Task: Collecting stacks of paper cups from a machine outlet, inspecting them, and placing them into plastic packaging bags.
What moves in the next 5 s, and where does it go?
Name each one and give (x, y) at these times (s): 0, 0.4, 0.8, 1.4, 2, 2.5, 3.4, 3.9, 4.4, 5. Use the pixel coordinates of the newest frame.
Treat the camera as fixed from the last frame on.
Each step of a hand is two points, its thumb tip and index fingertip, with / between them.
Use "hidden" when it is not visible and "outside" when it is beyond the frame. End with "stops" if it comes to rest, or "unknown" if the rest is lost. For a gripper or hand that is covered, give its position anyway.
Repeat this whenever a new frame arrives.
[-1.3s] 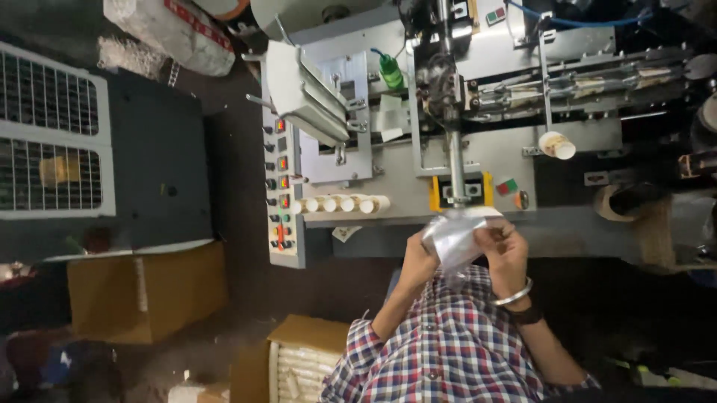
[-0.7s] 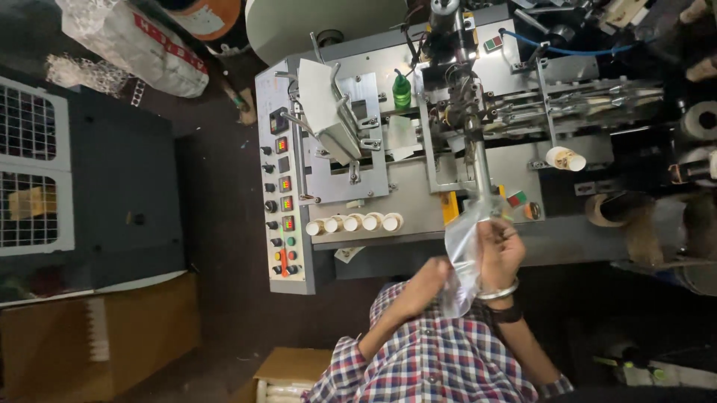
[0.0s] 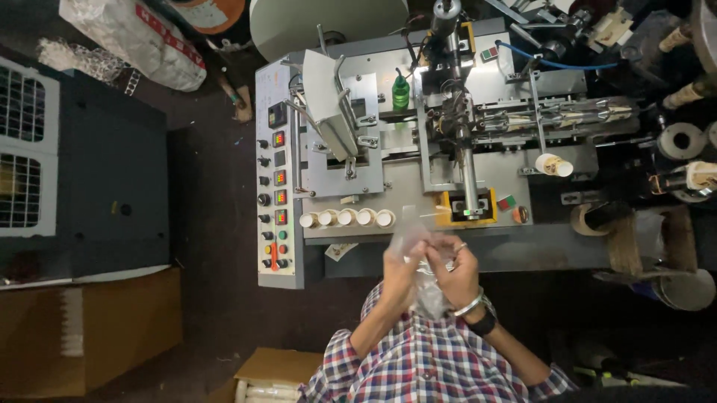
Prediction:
bunch of clear plastic bags: (421, 263) (390, 257) (396, 259) (409, 271) (396, 295) (404, 285) (388, 259) (367, 278) (321, 376) (354, 305)
stack of white paper cups: (384, 218) (384, 218) (384, 218) (384, 218) (384, 218) (384, 218) (406, 245) (395, 315) (366, 323) outside
clear plastic sleeve bag: hidden hidden hidden hidden hidden hidden (414, 253) (400, 308) (367, 317) outside
left hand: (424, 244)/(425, 233) (371, 234)/(367, 218) (397, 241)/(401, 235) (416, 287)/(417, 274) (389, 263)/(396, 263) (402, 285)/(405, 285) (393, 248)/(398, 249) (380, 289)/(388, 288) (335, 367)/(331, 362) (374, 329)/(324, 312)
right hand: (428, 251)/(433, 241) (422, 274)/(420, 273) (432, 259)/(431, 227) (443, 234)/(441, 227) (410, 259)/(404, 251) (402, 288)/(402, 293) (403, 232)/(399, 227) (392, 273)/(390, 283) (356, 312)/(349, 303) (359, 293)/(361, 292)

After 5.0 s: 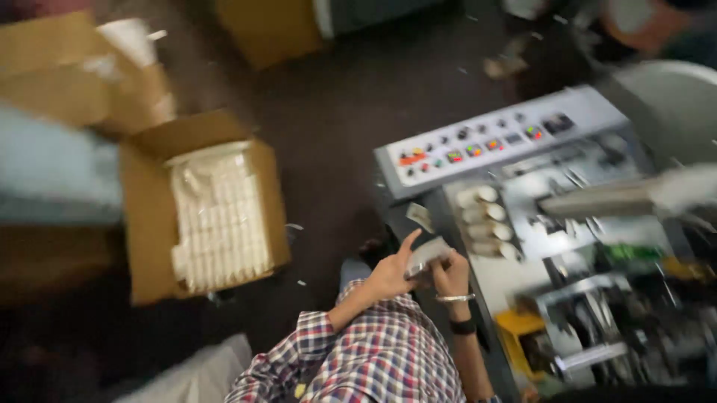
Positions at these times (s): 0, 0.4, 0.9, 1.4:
bunch of clear plastic bags: (426, 257) (453, 290) (452, 302) (451, 307)
left hand: (419, 285)/(420, 233) (442, 293)/(451, 292) (430, 302)/(445, 301) (448, 318)/(448, 316)
right hand: (432, 257)/(431, 258) (487, 302)/(483, 299) (490, 313)/(486, 315) (503, 304)/(500, 303)

